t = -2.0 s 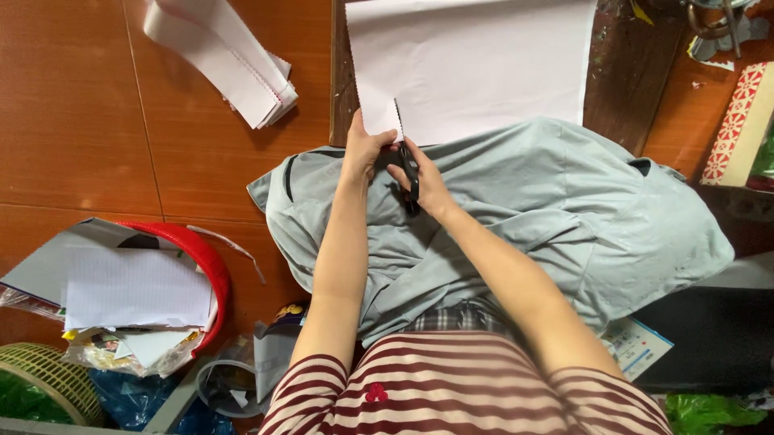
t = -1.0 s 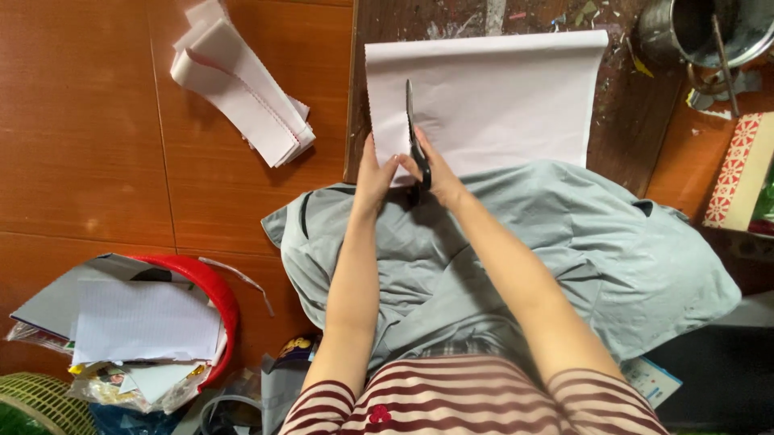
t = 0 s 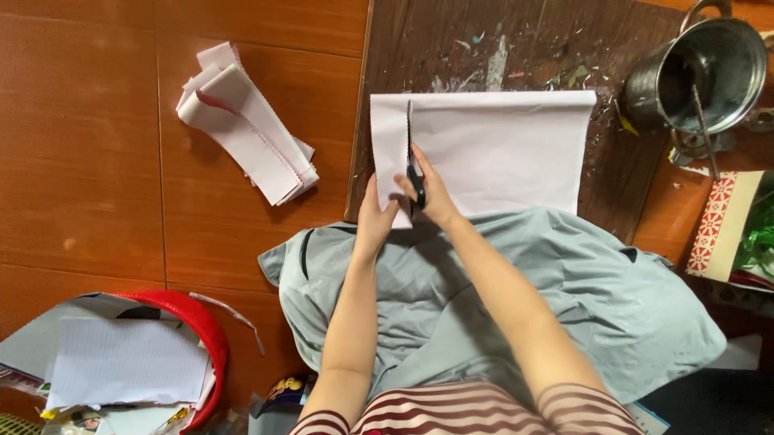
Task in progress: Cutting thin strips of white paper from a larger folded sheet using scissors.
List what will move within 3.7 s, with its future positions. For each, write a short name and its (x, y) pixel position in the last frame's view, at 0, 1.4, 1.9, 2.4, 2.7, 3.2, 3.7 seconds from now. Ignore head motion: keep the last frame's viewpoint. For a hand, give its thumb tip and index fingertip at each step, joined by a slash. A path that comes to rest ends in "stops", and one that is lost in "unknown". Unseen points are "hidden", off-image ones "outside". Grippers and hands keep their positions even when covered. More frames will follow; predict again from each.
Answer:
black-handled pinking scissors: (412, 164) (438, 235) (460, 263) (449, 261) (445, 257) (445, 259) (443, 266)
white paper strip: (391, 157) (363, 131) (319, 129) (271, 127) stops
left hand: (396, 201)/(383, 170) (383, 187)/(358, 153) unknown
right hand: (396, 175)/(410, 140) (423, 253)/(437, 214) (449, 277)/(455, 239) (439, 274)/(446, 238) (437, 272)/(441, 237) (436, 272)/(442, 236) (435, 277)/(439, 244)

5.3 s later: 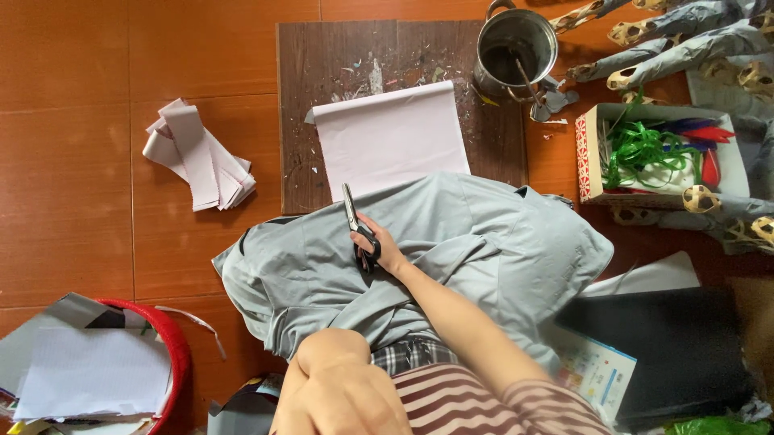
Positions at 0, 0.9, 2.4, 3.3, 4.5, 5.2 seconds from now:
black-handled pinking scissors: (358, 230) (355, 229) (377, 227) (378, 231) (367, 193) (366, 189)
large folded white paper sheet: (391, 138) (391, 138) (398, 143) (398, 153) (397, 139) (400, 153)
left hand: (310, 433)/(320, 434) outside (336, 193)/(332, 192) (358, 199)/(347, 186) (358, 201)/(346, 185) (355, 203)/(341, 182)
right hand: (351, 235)/(352, 211) (350, 232)/(349, 212) (370, 233)/(376, 212) (370, 236)/(376, 218) (358, 207)/(361, 181) (353, 200)/(358, 173)

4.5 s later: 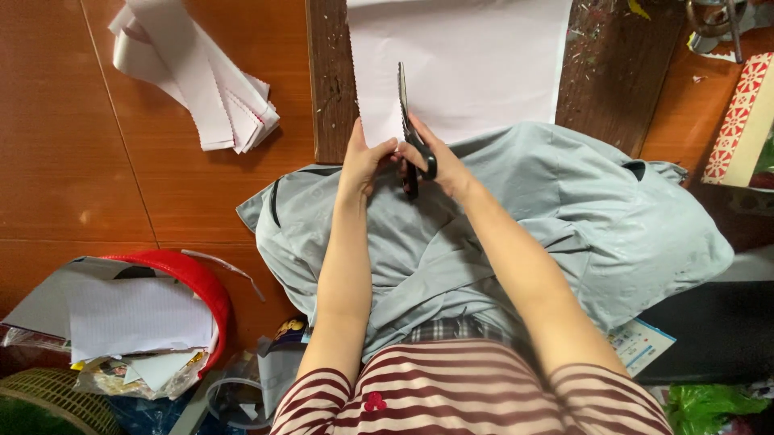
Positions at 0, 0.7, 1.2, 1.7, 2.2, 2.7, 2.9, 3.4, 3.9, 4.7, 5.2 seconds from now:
black-handled pinking scissors: (409, 133) (406, 126) (410, 115) (407, 112) (409, 92) (402, 71) (413, 129) (417, 197) (424, 199) (422, 191) (410, 176)
large folded white paper sheet: (457, 63) (457, 82) (460, 93) (473, 87) (484, 94) (467, 87) (467, 87) (467, 87) (467, 87) (442, 62) (441, 63)
white paper strip: hidden hidden hidden (380, 100) (387, 107) (376, 82) (290, 64) (198, 96) stops
left hand: (394, 140)/(381, 116) (388, 140)/(375, 110) (391, 144)/(374, 113) (389, 147)/(372, 115) (399, 151)/(375, 124) (385, 137)/(359, 105) (318, 124)/(279, 96) (286, 105)/(279, 99) (419, 126)/(407, 129) (402, 124)/(394, 112) (396, 122)/(385, 104)
right hand: (396, 152)/(402, 114) (388, 138)/(399, 103) (394, 131)/(404, 97) (393, 120)/(408, 82) (391, 104)/(410, 65) (390, 92)/(407, 50) (403, 145)/(412, 105) (413, 210)/(417, 180) (420, 212)/(423, 183) (422, 196)/(423, 171) (396, 187)/(407, 151)

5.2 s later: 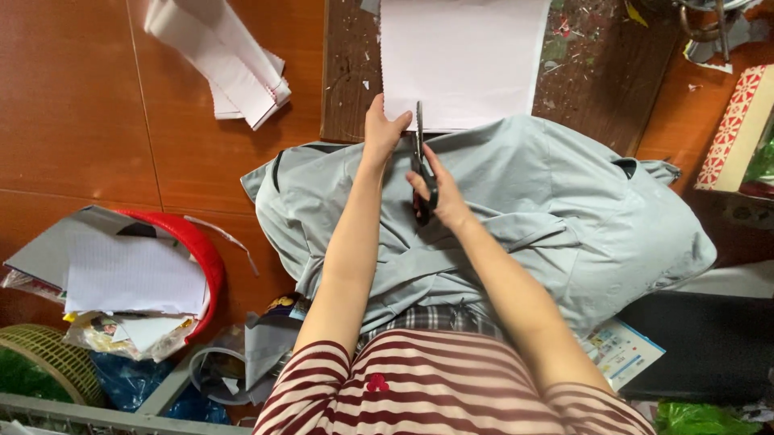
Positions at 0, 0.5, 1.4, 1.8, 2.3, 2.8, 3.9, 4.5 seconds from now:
black-handled pinking scissors: (421, 167) (419, 154) (420, 94) (421, 97) (418, 73) (414, 49) (433, 185) (433, 184)
large folded white paper sheet: (460, 58) (459, 63) (458, 58) (457, 72) (472, 68) (473, 74) (473, 74) (453, 72)
white paper strip: hidden hidden hidden hidden (395, 55) (388, 58) (203, 123) (203, 123)
left hand: (410, 115)/(401, 97) (408, 120)/(388, 89) (407, 126)/(390, 92) (404, 134)/(389, 97) (408, 128)/(386, 96) (407, 129)/(390, 93) (397, 114)/(392, 113) (413, 121)/(405, 111)
right hand: (406, 176)/(419, 143) (402, 161)/(415, 130) (404, 106)/(415, 76) (405, 106)/(420, 78) (398, 85)/(416, 47) (395, 69)/(422, 31) (422, 190)/(436, 164) (424, 187)/(437, 159)

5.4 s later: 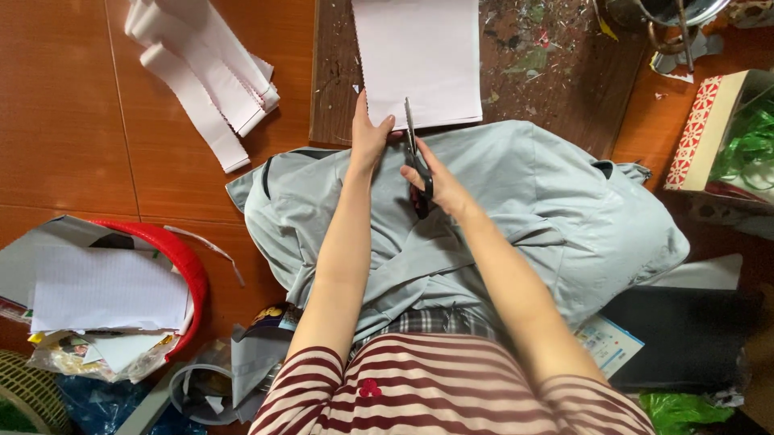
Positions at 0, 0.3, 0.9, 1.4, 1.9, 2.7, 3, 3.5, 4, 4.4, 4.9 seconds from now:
black-handled pinking scissors: (416, 161) (414, 160) (409, 131) (410, 105) (411, 98) (416, 55) (412, 60) (444, 118) (440, 138) (436, 133) (414, 179)
large folded white paper sheet: (420, 58) (420, 54) (420, 68) (424, 69) (431, 71) (449, 81) (449, 81) (449, 81) (439, 81) (438, 75) (379, 57)
white paper strip: hidden hidden hidden hidden hidden (390, 66) (386, 73) (184, 67) (169, 101) stops
left hand: (392, 118)/(370, 86) (391, 116)/(370, 81) (390, 121)/(374, 86) (391, 125)/(377, 90) (390, 132)/(378, 95) (395, 134)/(379, 98) (392, 135)/(376, 101) (239, 119)/(188, 98) (403, 119)/(392, 115) (418, 120)/(407, 116) (380, 115)/(365, 92)
right hand: (400, 171)/(413, 137) (401, 168)/(411, 135) (396, 136)/(402, 108) (396, 113)/(404, 87) (396, 101)/(417, 69) (394, 65)/(415, 33) (395, 71)/(417, 36) (428, 123)/(447, 93) (423, 139)/(445, 116) (421, 139)/(442, 113) (408, 186)/(418, 154)

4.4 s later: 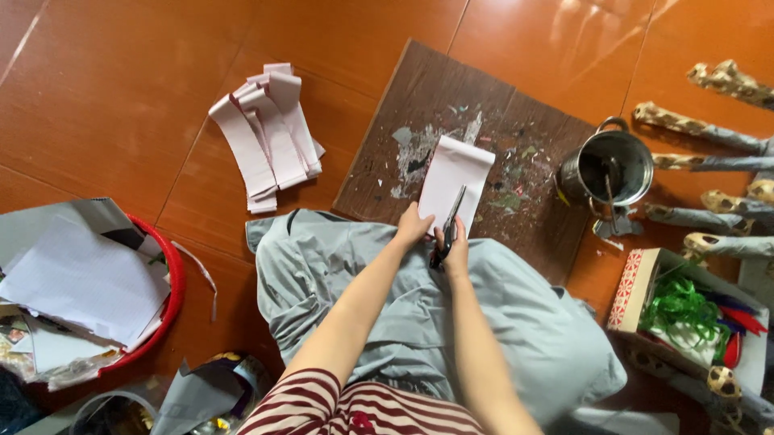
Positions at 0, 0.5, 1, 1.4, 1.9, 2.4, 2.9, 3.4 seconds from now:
black-handled pinking scissors: (447, 227) (427, 257) (428, 247) (421, 250) (419, 231) (421, 225) (424, 210) (434, 193)
large folded white paper sheet: (455, 185) (413, 161) (428, 171) (425, 173) (425, 167) (426, 181) (429, 186) (434, 190)
left hand: (432, 216)/(423, 211) (404, 204)/(395, 184) (413, 210)/(399, 180) (413, 214)/(397, 181) (412, 212)/(398, 183) (410, 217)/(401, 183) (409, 222)/(403, 186) (409, 228)/(405, 195)
right hand: (435, 229)/(454, 213) (422, 261)/(432, 238) (418, 251)/(427, 232) (406, 256)/(422, 233) (403, 238)/(417, 217) (407, 229)/(420, 208) (407, 212)/(423, 190) (417, 199)/(433, 182)

